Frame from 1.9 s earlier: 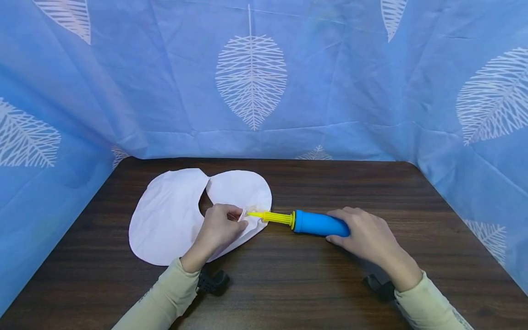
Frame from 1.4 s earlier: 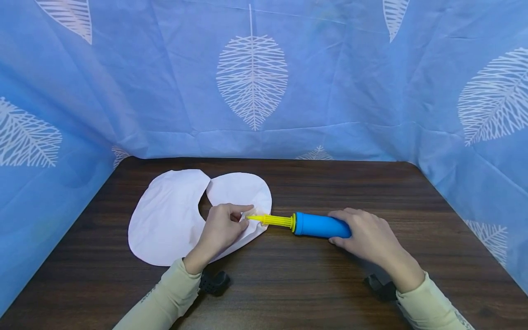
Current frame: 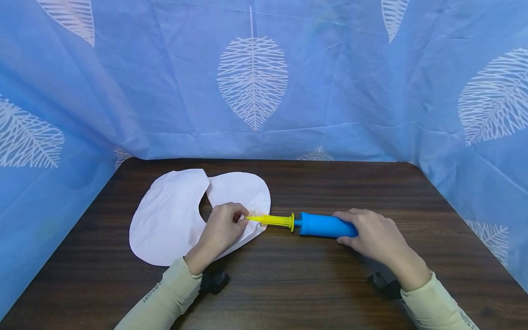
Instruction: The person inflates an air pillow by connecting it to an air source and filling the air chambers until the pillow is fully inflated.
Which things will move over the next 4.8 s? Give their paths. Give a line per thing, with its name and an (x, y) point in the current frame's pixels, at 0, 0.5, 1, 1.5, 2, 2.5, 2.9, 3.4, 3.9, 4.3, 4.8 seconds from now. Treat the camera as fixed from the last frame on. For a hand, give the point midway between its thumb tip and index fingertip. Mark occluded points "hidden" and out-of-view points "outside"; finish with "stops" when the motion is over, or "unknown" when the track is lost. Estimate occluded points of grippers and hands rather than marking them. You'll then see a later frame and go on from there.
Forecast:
blue and yellow hand pump: (311, 225) (331, 223) (327, 223) (306, 222) (306, 223) (318, 223) (325, 221) (321, 222) (303, 222) (306, 222) (324, 220)
right hand: (341, 229) (373, 225) (365, 225) (336, 226) (336, 228) (355, 225) (365, 224) (359, 224) (334, 225) (338, 224) (364, 221)

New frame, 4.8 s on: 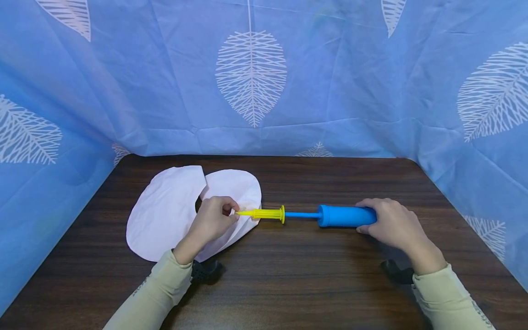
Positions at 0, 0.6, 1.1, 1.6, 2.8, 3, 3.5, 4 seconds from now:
blue and yellow hand pump: (323, 216) (325, 216) (311, 219) (302, 220) (328, 218) (330, 217) (317, 218) (302, 220)
right hand: (362, 217) (364, 216) (346, 220) (329, 220) (369, 218) (372, 217) (354, 218) (334, 221)

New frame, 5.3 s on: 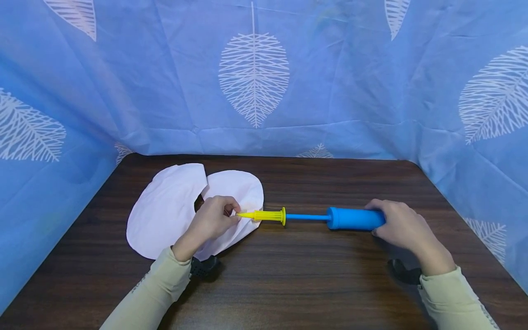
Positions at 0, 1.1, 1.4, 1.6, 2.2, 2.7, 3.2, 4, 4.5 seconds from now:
blue and yellow hand pump: (330, 218) (302, 221) (310, 220) (317, 219) (334, 217) (320, 218) (302, 220) (315, 218) (328, 216)
right hand: (375, 219) (335, 222) (347, 221) (359, 220) (381, 216) (362, 217) (335, 220) (355, 217) (373, 215)

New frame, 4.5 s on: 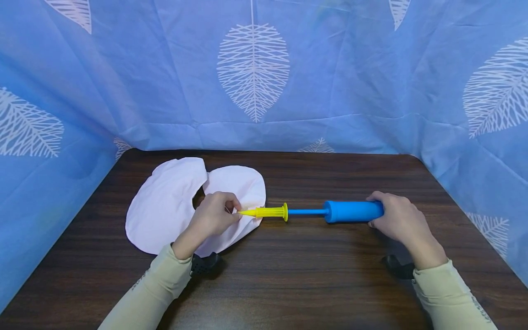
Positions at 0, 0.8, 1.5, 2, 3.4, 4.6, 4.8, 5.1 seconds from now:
blue and yellow hand pump: (328, 212) (304, 218) (307, 217) (326, 214) (306, 219) (323, 215) (328, 214) (331, 213)
right hand: (374, 211) (339, 218) (344, 218) (372, 213) (341, 220) (366, 213) (372, 213) (378, 211)

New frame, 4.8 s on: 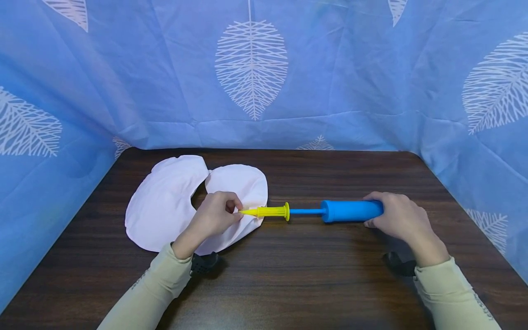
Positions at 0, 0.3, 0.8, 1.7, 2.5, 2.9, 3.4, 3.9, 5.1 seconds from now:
blue and yellow hand pump: (327, 212) (330, 211) (337, 209) (314, 212) (304, 213) (316, 210) (331, 208) (339, 206) (301, 211)
right hand: (371, 210) (377, 208) (387, 207) (354, 211) (339, 214) (356, 208) (377, 203) (389, 202) (336, 209)

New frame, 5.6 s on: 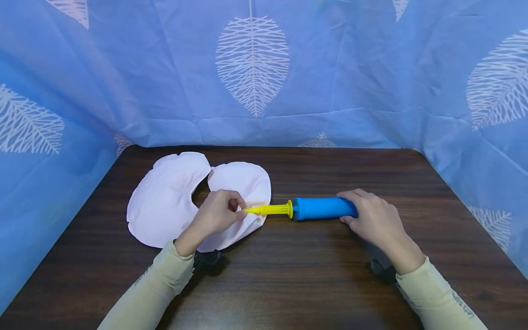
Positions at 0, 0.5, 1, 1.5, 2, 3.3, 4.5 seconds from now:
blue and yellow hand pump: (308, 209) (329, 205) (339, 204) (338, 205) (312, 211) (311, 211) (344, 207)
right hand: (345, 206) (374, 202) (390, 201) (387, 201) (351, 209) (348, 211) (395, 202)

